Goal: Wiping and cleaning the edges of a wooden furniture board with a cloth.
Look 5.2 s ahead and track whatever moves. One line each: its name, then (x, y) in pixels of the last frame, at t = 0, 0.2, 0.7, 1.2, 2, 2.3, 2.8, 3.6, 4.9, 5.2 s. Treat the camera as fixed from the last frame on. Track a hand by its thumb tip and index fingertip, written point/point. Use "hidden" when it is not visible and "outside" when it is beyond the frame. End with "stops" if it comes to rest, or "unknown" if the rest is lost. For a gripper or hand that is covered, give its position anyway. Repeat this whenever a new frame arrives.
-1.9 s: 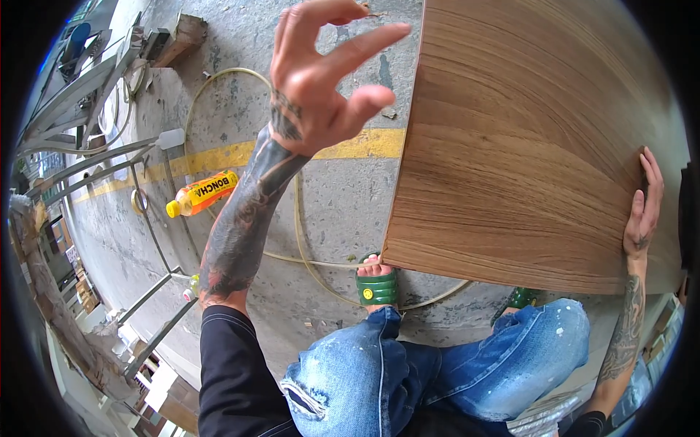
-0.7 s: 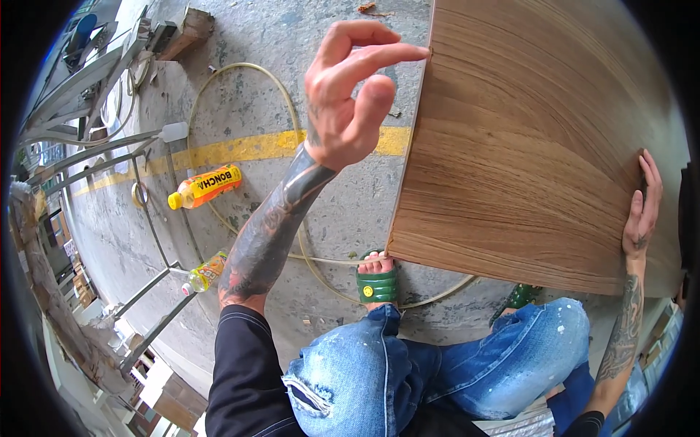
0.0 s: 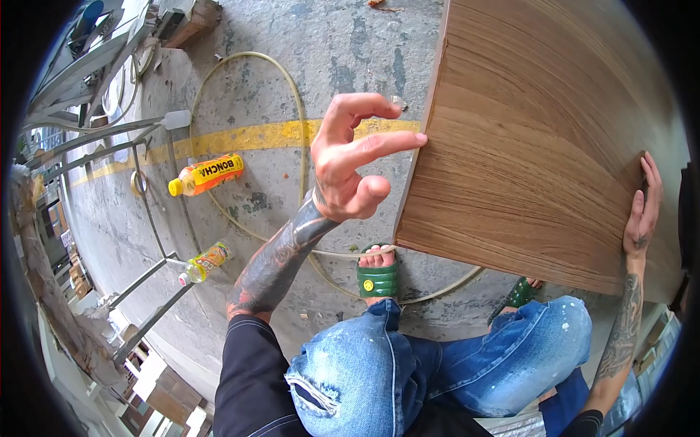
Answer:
left hand: (381, 200)/(415, 134) (382, 227)/(411, 156) (374, 262)/(407, 182) (371, 297)/(395, 229) (373, 316)/(394, 246) (395, 306)/(403, 242) (424, 307)/(431, 260) (392, 8)/(438, 27) (398, 29)/(441, 45) (397, 42)/(439, 56)

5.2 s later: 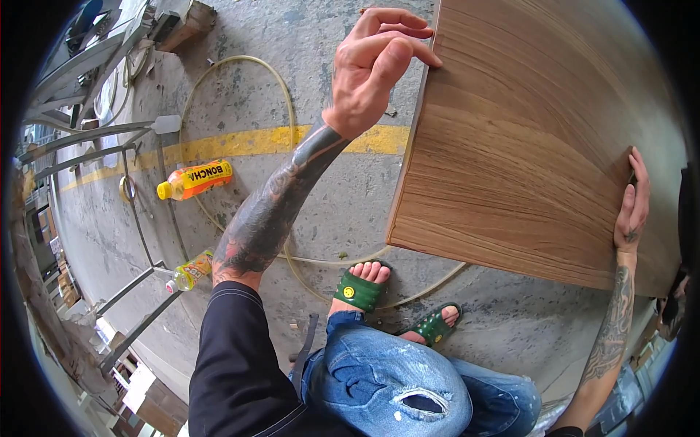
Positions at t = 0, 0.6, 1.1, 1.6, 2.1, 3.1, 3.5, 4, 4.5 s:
left hand: (389, 43)/(428, 59) (392, 82)/(430, 90) (376, 140)/(419, 137) (355, 219)/(405, 191) (348, 266)/(396, 229) (383, 126)/(423, 91) (361, 136)/(412, 97) (368, 160)/(408, 117) (352, 227)/(402, 170)

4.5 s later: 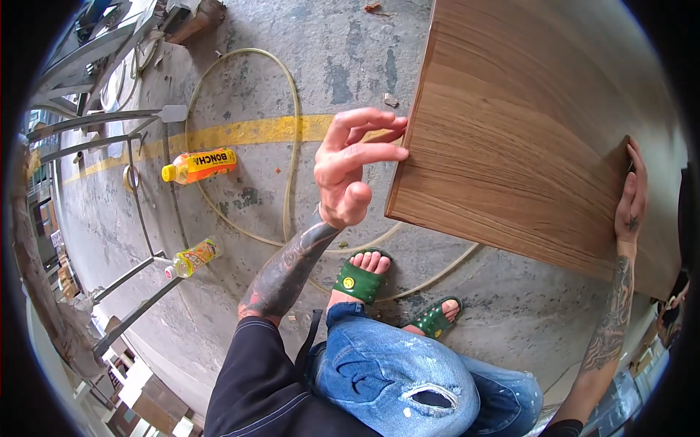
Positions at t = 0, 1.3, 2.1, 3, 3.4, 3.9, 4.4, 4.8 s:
left hand: (351, 196)/(401, 149) (326, 130)/(382, 85) (323, 134)/(379, 85) unknown
right hand: (634, 171)/(631, 145) (480, 84)/(457, 42) (482, 109)/(452, 65) (480, 143)/(451, 100) (475, 144)/(447, 97) (474, 143)/(441, 99) (475, 127)/(451, 80) (479, 58)/(450, 26)

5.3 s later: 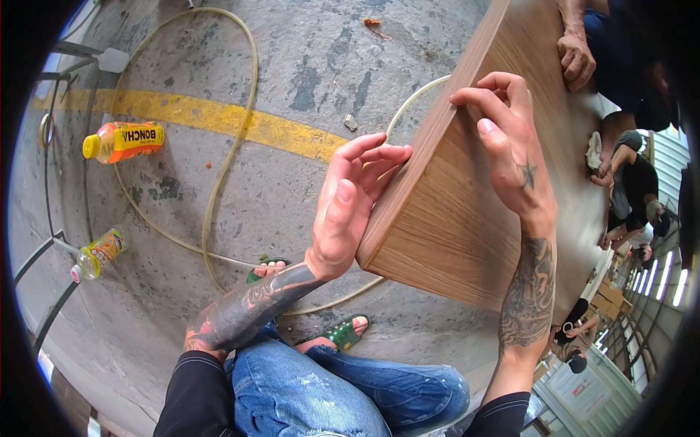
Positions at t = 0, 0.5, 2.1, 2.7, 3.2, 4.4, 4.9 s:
left hand: (342, 180)/(381, 132) (365, 146)/(393, 105) (386, 147)/(421, 142) (323, 220)/(368, 192) (327, 222)/(373, 190) (328, 252)/(360, 210) (315, 312)/(357, 221)
right hand: (486, 127)/(468, 102) (532, 158)/(505, 116) (532, 184)/(524, 145) (492, 120)/(462, 104) (501, 188)/(464, 149) (479, 300)/(460, 253) (492, 325)/(499, 284)

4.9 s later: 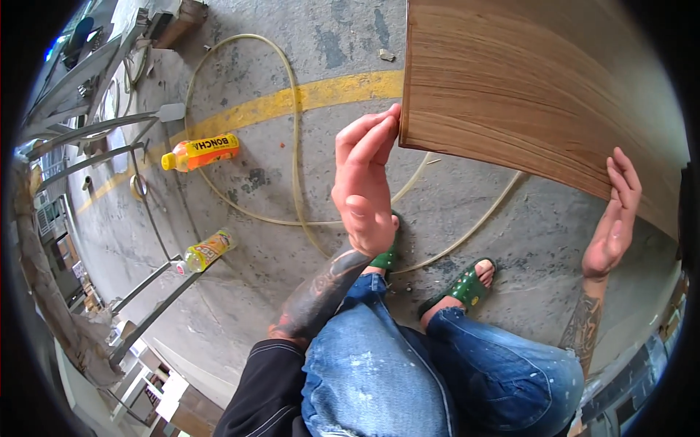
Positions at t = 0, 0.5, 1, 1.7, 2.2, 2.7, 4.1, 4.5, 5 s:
left hand: (343, 206)/(385, 112) (363, 215)/(387, 111) (369, 206)/(382, 110) (375, 191)/(378, 106) (360, 157)/(381, 85) (334, 115)/(374, 63) (311, 184)/(317, 144) (266, 221)/(254, 145) (323, 114)/(321, 77)
right hand: (619, 221)/(610, 162) (619, 216)/(616, 158) (616, 217)/(616, 160) (615, 218)/(616, 161) (614, 217)/(616, 162) (611, 216)/(609, 163) (425, 196)/(426, 169) (435, 232)/(455, 197) (473, 210)/(500, 168)

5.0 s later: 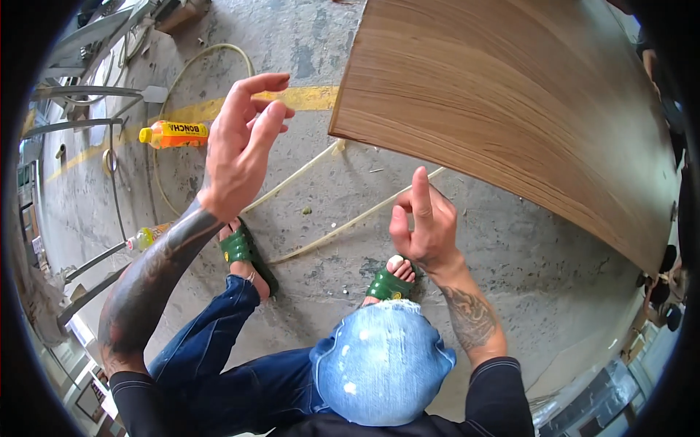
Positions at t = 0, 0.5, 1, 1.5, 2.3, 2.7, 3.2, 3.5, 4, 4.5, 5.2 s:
left hand: (277, 103)/(284, 76) (257, 116)/(272, 100) (261, 140)/(273, 121) (270, 145)/(281, 125) (278, 153)/(282, 131) (355, 193)/(347, 152) (396, 192)/(384, 156) (389, 197)/(391, 173) (383, 198)/(385, 158) (386, 196)/(375, 156) (367, 196)/(359, 176)
right hand: (402, 207)/(421, 162) (380, 187)/(390, 154) (372, 187)/(386, 153) (368, 187)/(374, 152) (348, 187)/(339, 154) (417, 204)/(436, 173) (528, 175)/(569, 151) (532, 180)/(563, 153) (527, 178)/(562, 153) (531, 181)/(561, 152) (526, 178)/(561, 154)

